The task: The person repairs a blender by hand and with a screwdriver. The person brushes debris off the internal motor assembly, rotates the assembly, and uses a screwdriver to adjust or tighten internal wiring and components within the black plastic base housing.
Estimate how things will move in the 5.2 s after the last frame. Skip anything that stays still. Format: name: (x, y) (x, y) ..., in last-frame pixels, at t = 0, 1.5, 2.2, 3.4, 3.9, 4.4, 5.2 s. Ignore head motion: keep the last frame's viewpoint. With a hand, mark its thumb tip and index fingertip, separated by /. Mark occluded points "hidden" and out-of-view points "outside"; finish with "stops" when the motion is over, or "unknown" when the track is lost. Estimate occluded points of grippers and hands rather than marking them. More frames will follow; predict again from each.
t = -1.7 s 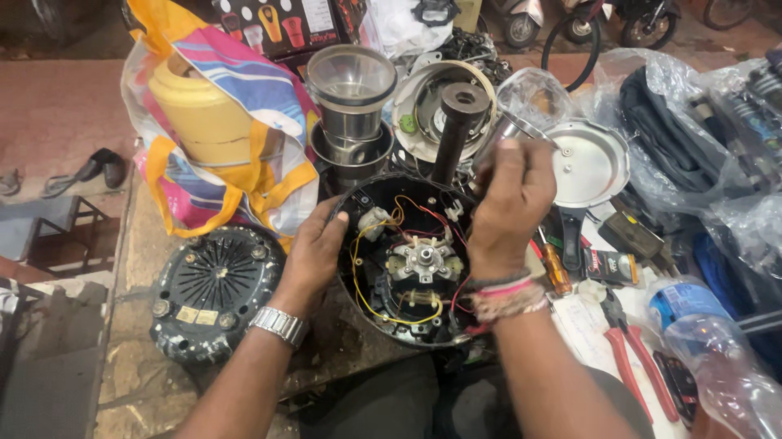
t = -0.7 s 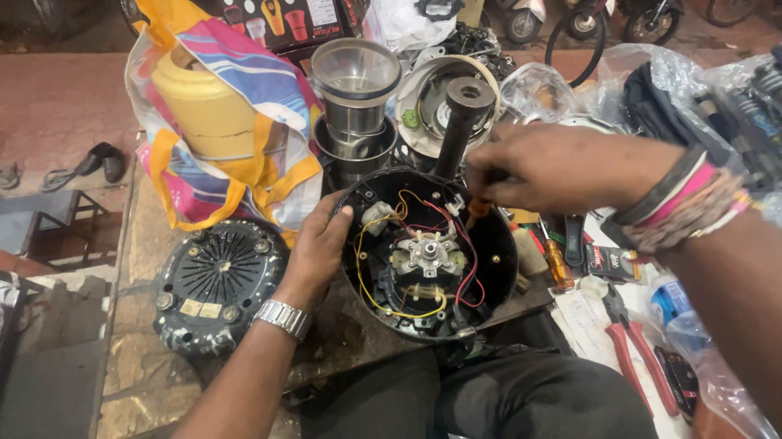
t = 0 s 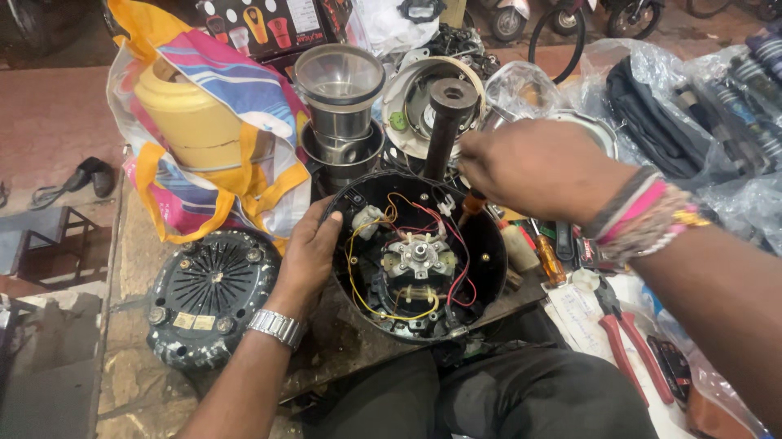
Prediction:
screwdriver with black and amber handle: (473, 202) (480, 208) (492, 197) (480, 196) (477, 197) (476, 198) (471, 206)
right hand: (465, 180)/(472, 162) (480, 207)/(469, 182) (491, 192)/(493, 141) (489, 196)/(474, 161) (485, 198)/(471, 162) (482, 197)/(465, 159) (467, 185)/(475, 174)

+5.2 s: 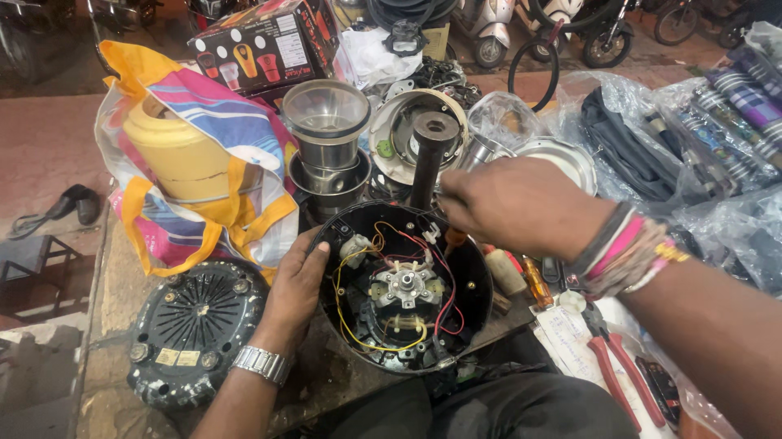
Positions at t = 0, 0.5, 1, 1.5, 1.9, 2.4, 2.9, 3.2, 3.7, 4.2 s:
left hand: (326, 244)/(337, 229) (327, 242)/(337, 226) (327, 244)/(336, 228) (328, 243)/(336, 228) (328, 244)/(336, 228) (327, 244)/(334, 227) (325, 243)/(335, 228) (325, 243)/(334, 228) (327, 243)/(335, 227) (344, 252)/(336, 242)
right hand: (451, 216)/(459, 204) (431, 242)/(410, 209) (442, 217)/(465, 197) (448, 223)/(440, 208) (429, 235)/(413, 210) (428, 223)/(448, 191) (448, 215)/(458, 197) (444, 221)/(469, 200) (453, 229)/(447, 201) (460, 233)/(454, 174)

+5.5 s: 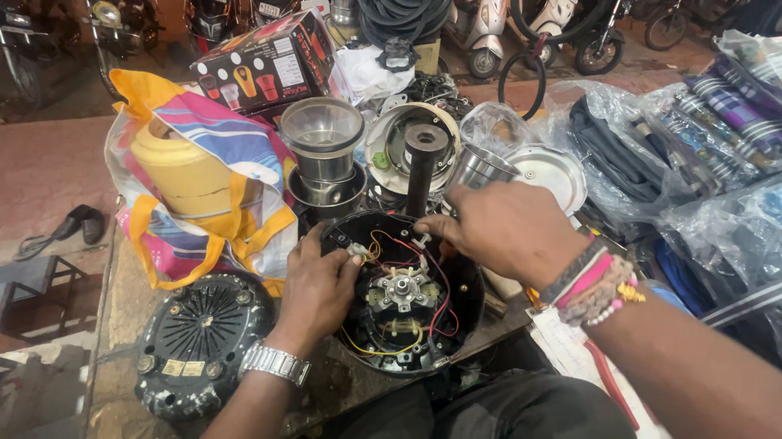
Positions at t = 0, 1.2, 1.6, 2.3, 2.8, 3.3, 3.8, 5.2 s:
black blender base housing with motor and wires: (401, 291) (404, 296) (401, 298) (427, 278) stops
screwdriver with black and amber handle: (446, 249) (538, 305) (563, 344) (464, 365) (445, 355) stops
left hand: (357, 262)/(352, 256) (350, 220)/(352, 220) (330, 234)/(338, 227) (340, 244)/(356, 242) (343, 246)/(354, 242) (344, 245)/(352, 244) (343, 247)/(352, 245) (340, 249)/(346, 249)
right hand: (436, 230)/(467, 212) (562, 329)/(587, 305) (574, 374)/(586, 334) (481, 394)/(472, 351) (460, 386)/(453, 343) (461, 384)/(456, 346) (463, 385)/(457, 346) (460, 387)/(443, 343)

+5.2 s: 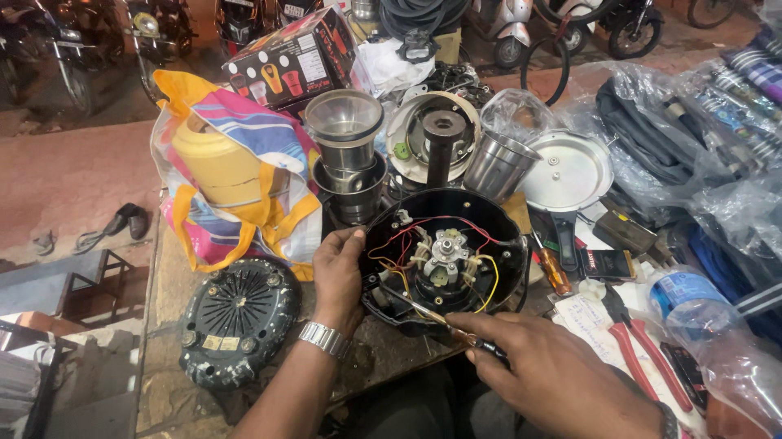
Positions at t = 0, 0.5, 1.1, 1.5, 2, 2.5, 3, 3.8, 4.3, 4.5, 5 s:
screwdriver with black and amber handle: (462, 333) (438, 319) (462, 332) (458, 331) (459, 317) (450, 331) (446, 337) (464, 334) (472, 328) (466, 330) (453, 339)
left hand: (358, 233)/(364, 233) (359, 232)/(365, 233) (380, 267)/(384, 239) (377, 267)/(379, 245) (381, 280)/(380, 252) (387, 276)/(380, 245) (388, 267)/(382, 254) (383, 239)/(393, 217) (376, 241)/(382, 217) (374, 242)/(376, 224) (370, 247)/(370, 226)
right hand: (473, 360)/(458, 319) (474, 363)/(441, 313) (477, 362)/(467, 313) (469, 358)/(459, 316) (473, 345)/(451, 308) (461, 355)/(458, 324) (461, 340)/(449, 322) (478, 367)/(474, 325) (481, 357)/(469, 314) (477, 354)/(476, 316) (455, 353)/(451, 321)

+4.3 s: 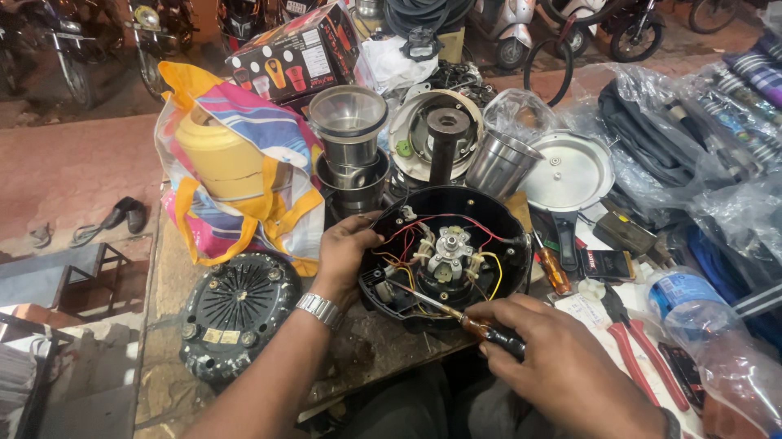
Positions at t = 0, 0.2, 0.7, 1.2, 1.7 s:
screwdriver with black and amber handle: (474, 326) (468, 328) (454, 336) (461, 354) (489, 331)
left hand: (379, 238)/(385, 215) (376, 239)/(379, 221) (373, 244)/(373, 223) (380, 254)/(377, 234) (382, 245)/(382, 221)
right hand: (482, 354)/(471, 311) (479, 352)/(478, 314) (457, 350)/(453, 318) (473, 357)/(473, 332) (499, 352)/(491, 320)

